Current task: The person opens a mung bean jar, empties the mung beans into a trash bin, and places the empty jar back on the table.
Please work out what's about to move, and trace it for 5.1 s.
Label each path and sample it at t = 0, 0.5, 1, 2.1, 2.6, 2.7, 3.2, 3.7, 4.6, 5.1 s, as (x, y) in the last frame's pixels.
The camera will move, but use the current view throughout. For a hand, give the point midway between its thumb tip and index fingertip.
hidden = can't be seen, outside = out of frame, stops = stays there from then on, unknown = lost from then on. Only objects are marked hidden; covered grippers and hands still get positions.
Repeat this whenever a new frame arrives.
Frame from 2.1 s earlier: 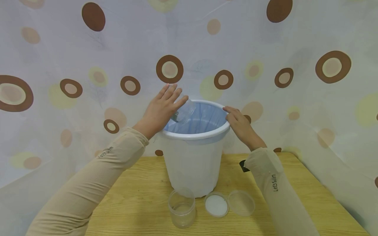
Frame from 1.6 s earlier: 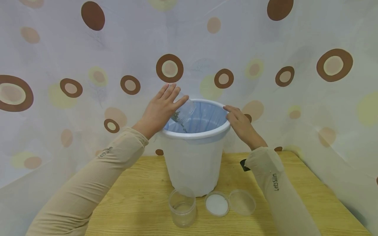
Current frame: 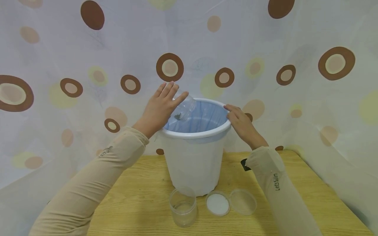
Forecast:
clear plastic mung bean jar: (182, 106) (181, 106) (180, 107) (177, 101) (170, 99) (167, 99) (160, 99) (153, 107) (147, 140) (184, 176)
left hand: (183, 100) (183, 104) (182, 106) (180, 102) (175, 100) (173, 101) (162, 102) (157, 110) (155, 143) (192, 175)

